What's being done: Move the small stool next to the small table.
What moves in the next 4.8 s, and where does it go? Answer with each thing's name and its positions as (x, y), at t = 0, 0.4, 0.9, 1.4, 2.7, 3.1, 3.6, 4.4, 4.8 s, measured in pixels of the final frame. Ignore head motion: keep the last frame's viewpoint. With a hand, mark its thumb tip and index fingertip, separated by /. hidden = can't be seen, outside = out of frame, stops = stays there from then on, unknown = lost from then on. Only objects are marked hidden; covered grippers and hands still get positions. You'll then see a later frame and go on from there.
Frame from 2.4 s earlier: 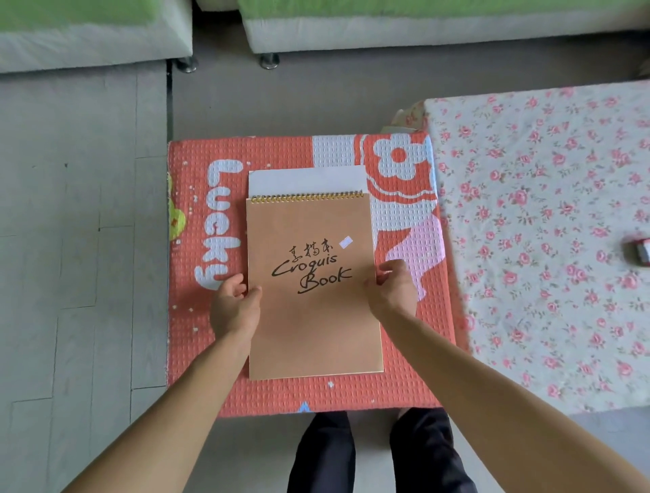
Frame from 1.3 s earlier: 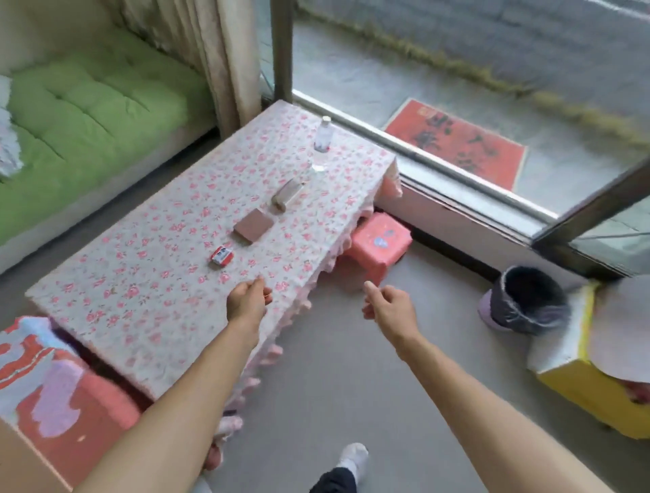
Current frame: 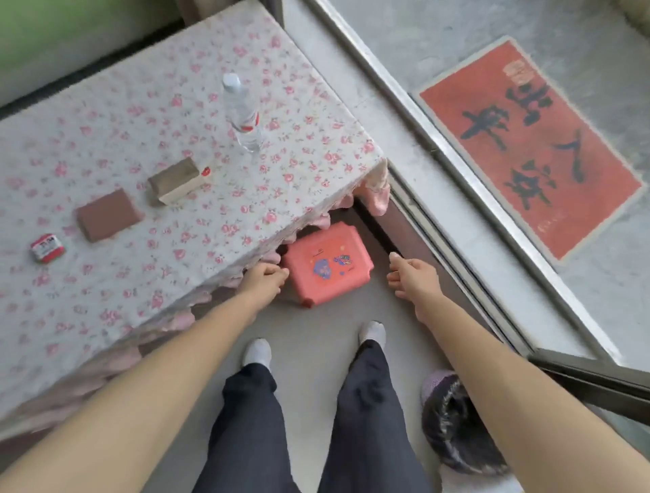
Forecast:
pink plastic stool with bear picture: (327, 263) (327, 263) (326, 264) (339, 266) outside outside outside outside outside
left hand: (286, 270)/(286, 274) (298, 273)/(282, 277) (307, 263)/(298, 276) (309, 268)/(303, 284) outside outside outside outside outside
right hand: (393, 255)/(392, 272) (364, 239)/(373, 250) (341, 248)/(354, 249) (356, 243)/(367, 243) outside outside outside outside outside

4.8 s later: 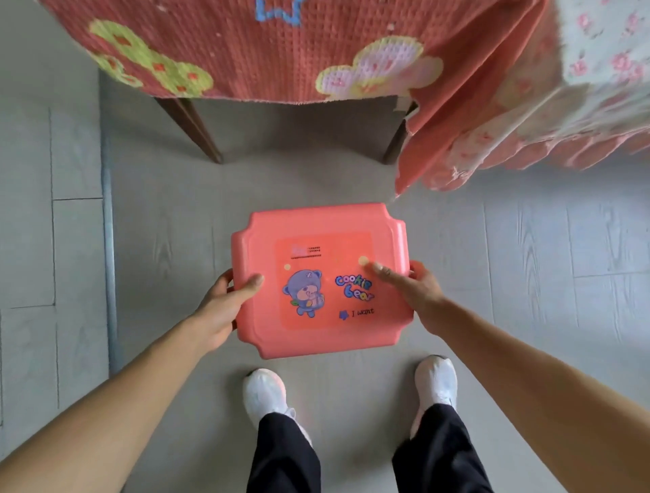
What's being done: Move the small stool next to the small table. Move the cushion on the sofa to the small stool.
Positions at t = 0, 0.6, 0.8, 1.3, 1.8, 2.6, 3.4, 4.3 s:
pink plastic stool with bear picture: (322, 281) (319, 292) (321, 296) (324, 306) (324, 306) (324, 306) hidden hidden
left hand: (262, 276)/(254, 268) (270, 289)/(262, 277) (273, 292)/(259, 281) outside/(62, 131) unknown
right hand: (368, 266)/(385, 267) (359, 285)/(371, 286) (357, 282)/(375, 284) outside unknown

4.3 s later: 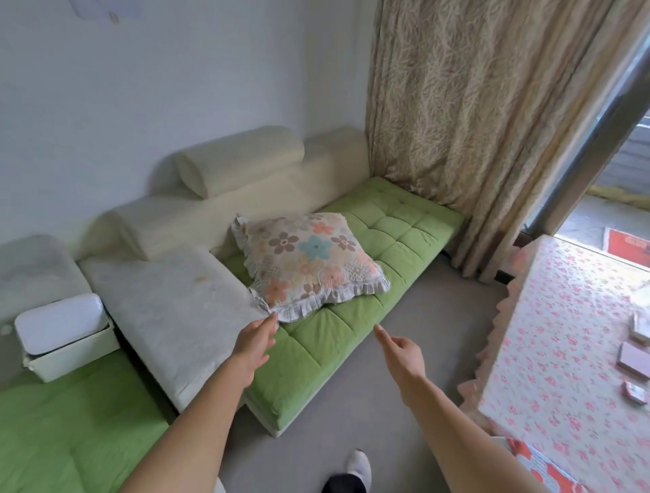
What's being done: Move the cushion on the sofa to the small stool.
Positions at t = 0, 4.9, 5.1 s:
floral cushion with ruffled edge: (310, 260) outside outside
left hand: (274, 315)/(274, 322) outside outside

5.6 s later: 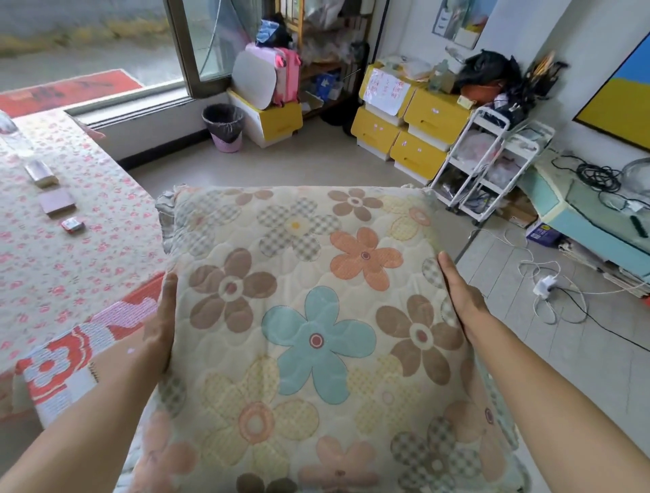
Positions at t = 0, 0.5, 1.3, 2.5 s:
floral cushion with ruffled edge: (316, 342) (376, 242) (320, 234) (294, 272)
left hand: (167, 265)/(187, 291) (270, 227)/(261, 253) (251, 247)/(252, 267) (251, 284)/(254, 302)
right hand: (438, 247)/(435, 286) (420, 167)/(420, 192) (337, 181)/(344, 203) (314, 235)/(324, 244)

